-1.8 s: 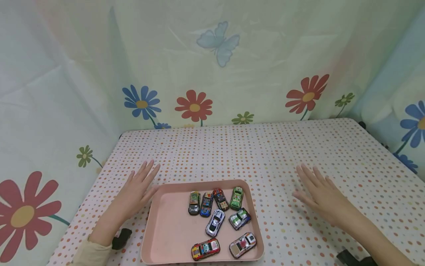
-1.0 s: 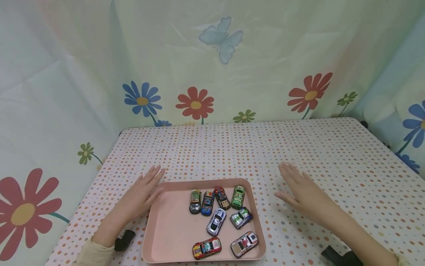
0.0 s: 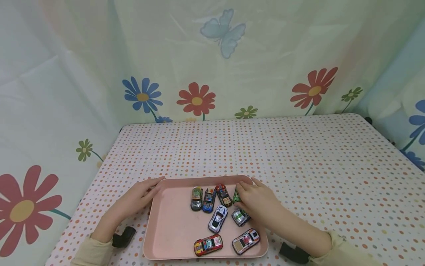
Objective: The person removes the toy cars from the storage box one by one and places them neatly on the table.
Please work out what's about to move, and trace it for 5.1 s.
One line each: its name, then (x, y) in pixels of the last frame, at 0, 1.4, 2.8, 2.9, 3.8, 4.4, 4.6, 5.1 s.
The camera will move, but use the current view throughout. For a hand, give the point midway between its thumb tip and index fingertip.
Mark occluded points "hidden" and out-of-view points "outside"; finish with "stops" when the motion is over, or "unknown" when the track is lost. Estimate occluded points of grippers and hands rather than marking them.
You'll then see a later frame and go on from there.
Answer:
bright green toy car: (237, 195) (234, 192) (261, 178) stops
silver, green and blue toy car: (240, 216) (240, 216) (240, 216) (240, 216) (240, 216) (239, 218) (239, 218) (246, 193)
right hand: (245, 196) (243, 197) (275, 183) (275, 184) (252, 208) (250, 218) (249, 217) (256, 192)

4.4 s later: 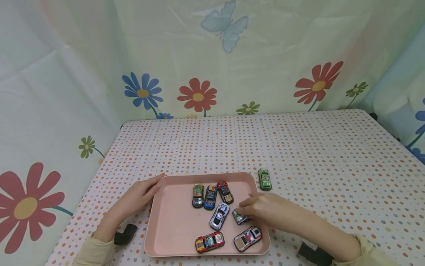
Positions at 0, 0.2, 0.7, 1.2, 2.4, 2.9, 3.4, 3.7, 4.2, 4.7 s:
silver, green and blue toy car: (241, 216) (241, 216) (247, 190) (278, 173) (282, 178) stops
white, red and tan toy car: (248, 239) (248, 239) (248, 239) (248, 239) (248, 239) (243, 242) (243, 242) (242, 242) (255, 210) (299, 178)
right hand: (252, 215) (251, 214) (258, 189) (289, 171) (266, 205) (255, 242) (253, 242) (252, 241) (268, 210) (310, 178)

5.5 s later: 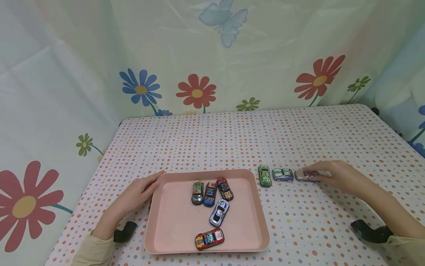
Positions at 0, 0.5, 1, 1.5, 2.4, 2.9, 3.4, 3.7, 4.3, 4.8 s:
white and blue toy car: (219, 213) (219, 213) (216, 218) (218, 220) (262, 183) (286, 190) (287, 190) stops
right hand: (316, 174) (282, 179) (232, 214) (229, 217) (274, 185) (297, 190) (297, 190) (292, 187) (236, 190) (234, 196)

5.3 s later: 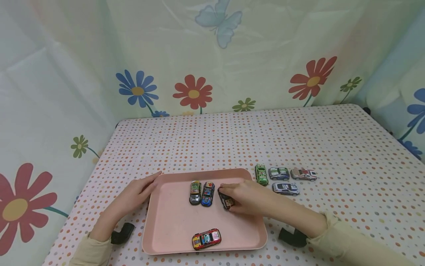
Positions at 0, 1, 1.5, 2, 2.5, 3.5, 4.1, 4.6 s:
black and red toy car: (226, 199) (269, 196) (267, 202) (266, 203) (266, 207) stops
red and yellow toy car: (207, 239) (207, 239) (207, 239) (207, 239) (207, 239) (205, 239) (255, 200) (290, 202)
right hand: (233, 200) (278, 197) (275, 203) (274, 205) (236, 220) (215, 240) (267, 204) (301, 205)

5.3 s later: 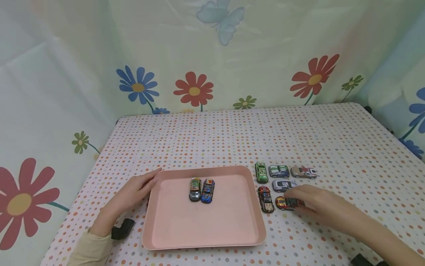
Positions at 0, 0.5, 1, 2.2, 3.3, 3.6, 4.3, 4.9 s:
blue and orange toy car: (208, 191) (208, 191) (207, 195) (210, 197) (309, 179) (313, 186) stops
right hand: (296, 203) (238, 183) (221, 194) (219, 196) (320, 180) (325, 185) (317, 180) (223, 174)

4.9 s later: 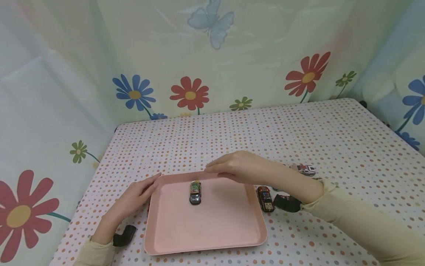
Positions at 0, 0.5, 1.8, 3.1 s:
dark silver and green toy car: (195, 193) (195, 193) (196, 200) (294, 185)
right hand: (222, 175) (211, 186) (210, 197) (304, 187)

